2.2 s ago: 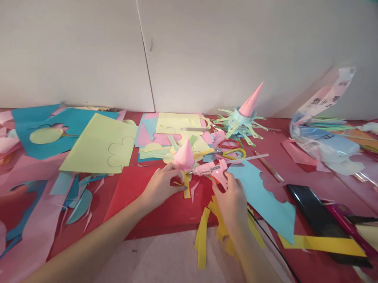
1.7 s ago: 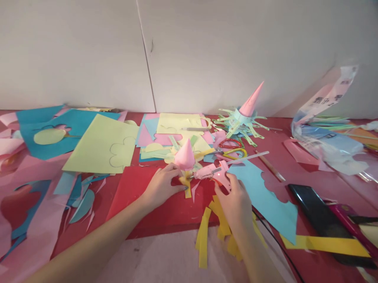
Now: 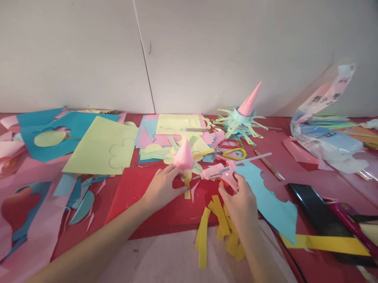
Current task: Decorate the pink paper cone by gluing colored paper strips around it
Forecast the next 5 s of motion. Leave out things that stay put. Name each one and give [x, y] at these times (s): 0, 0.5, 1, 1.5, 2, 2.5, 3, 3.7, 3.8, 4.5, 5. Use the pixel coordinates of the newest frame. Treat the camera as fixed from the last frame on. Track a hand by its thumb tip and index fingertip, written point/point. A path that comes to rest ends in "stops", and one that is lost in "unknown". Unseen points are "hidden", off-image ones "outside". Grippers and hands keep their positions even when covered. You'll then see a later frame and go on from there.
left hand: [186, 187]/[184, 180] [188, 189]/[186, 183] [188, 190]/[186, 181] [188, 190]/[187, 177] [188, 190]/[188, 174] [188, 191]/[185, 179] [188, 190]/[187, 177] [164, 155]/[169, 158] [165, 156]/[168, 157] [165, 155]/[167, 148] [189, 141]/[188, 141]

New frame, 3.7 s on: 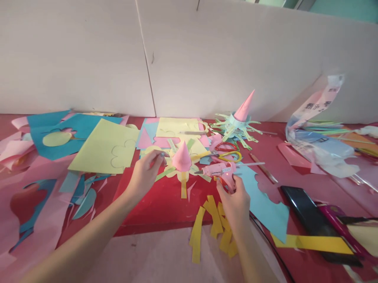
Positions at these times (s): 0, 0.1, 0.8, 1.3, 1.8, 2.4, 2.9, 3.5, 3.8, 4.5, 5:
left hand: [163, 156]/[167, 158] [164, 157]/[167, 158] [163, 155]/[165, 149] [186, 143]/[185, 143] [181, 135]/[180, 139] [180, 136]/[181, 138] [181, 142]/[182, 145] [181, 142]/[184, 143] [182, 144]/[187, 144] [185, 140]/[190, 140] [181, 143]/[185, 130]

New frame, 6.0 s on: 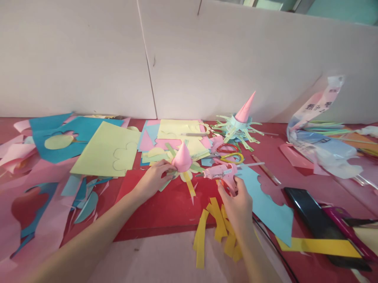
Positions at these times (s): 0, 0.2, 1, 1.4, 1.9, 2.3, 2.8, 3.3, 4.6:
left hand: [174, 174]/[178, 172] [173, 175]/[177, 171] [171, 171]/[175, 172] [170, 170]/[174, 172] [168, 170]/[172, 172] [168, 171]/[172, 171] [164, 165]/[170, 163] [165, 167]/[168, 165] [188, 188]/[189, 186]

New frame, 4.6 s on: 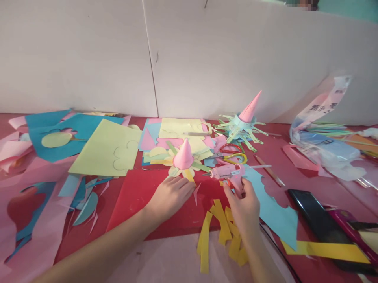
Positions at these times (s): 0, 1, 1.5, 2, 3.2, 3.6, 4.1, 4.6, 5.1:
pink paper cone with flower base and strips: [184, 156] [182, 154] [181, 154] [185, 151] [192, 134] [195, 131] [198, 134] stops
pink hot glue gun: [229, 173] [254, 170] [271, 169] stops
left hand: [192, 189]/[192, 187] [176, 169]/[177, 171] [175, 168]/[176, 171] [168, 164]/[172, 163] [182, 138]/[183, 146] [192, 144]/[192, 145] [198, 152]/[202, 148] stops

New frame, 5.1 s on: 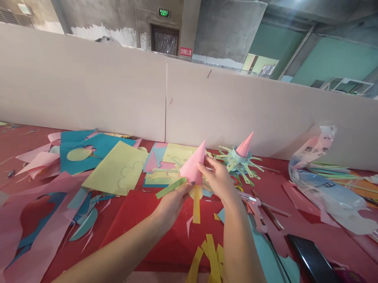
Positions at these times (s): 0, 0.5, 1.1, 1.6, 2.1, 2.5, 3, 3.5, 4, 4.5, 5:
pink paper cone with flower base and strips: [194, 166] [194, 166] [207, 166] [195, 178] [202, 168] [200, 166] [205, 161] [208, 160] [203, 164] [208, 159] [211, 160]
left hand: [193, 181]/[195, 179] [193, 181]/[194, 179] [205, 195]/[201, 179] [197, 199]/[200, 201] [189, 180]/[195, 173] [199, 189]/[196, 177] [203, 194]/[201, 189] [188, 181]/[192, 190] [188, 175]/[189, 184] [182, 188]/[182, 196] [180, 192]/[177, 196]
right hand: [199, 163]/[195, 156] [199, 162]/[196, 155] [221, 154]/[228, 143] [214, 156]/[205, 149] [218, 155]/[214, 157] [216, 154]/[214, 157] [221, 154]/[222, 158] [223, 156]/[226, 159] [221, 157]/[219, 160] [224, 157]/[223, 159] [227, 159]/[224, 158]

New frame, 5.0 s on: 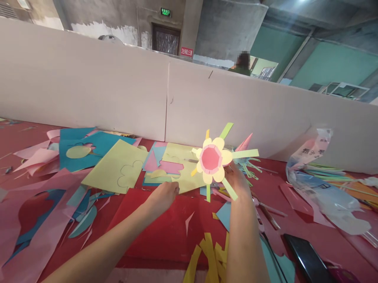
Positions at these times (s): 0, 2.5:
pink paper cone with flower base and strips: [211, 160] [185, 176]
right hand: [226, 159]/[224, 158] [201, 156]/[195, 161]

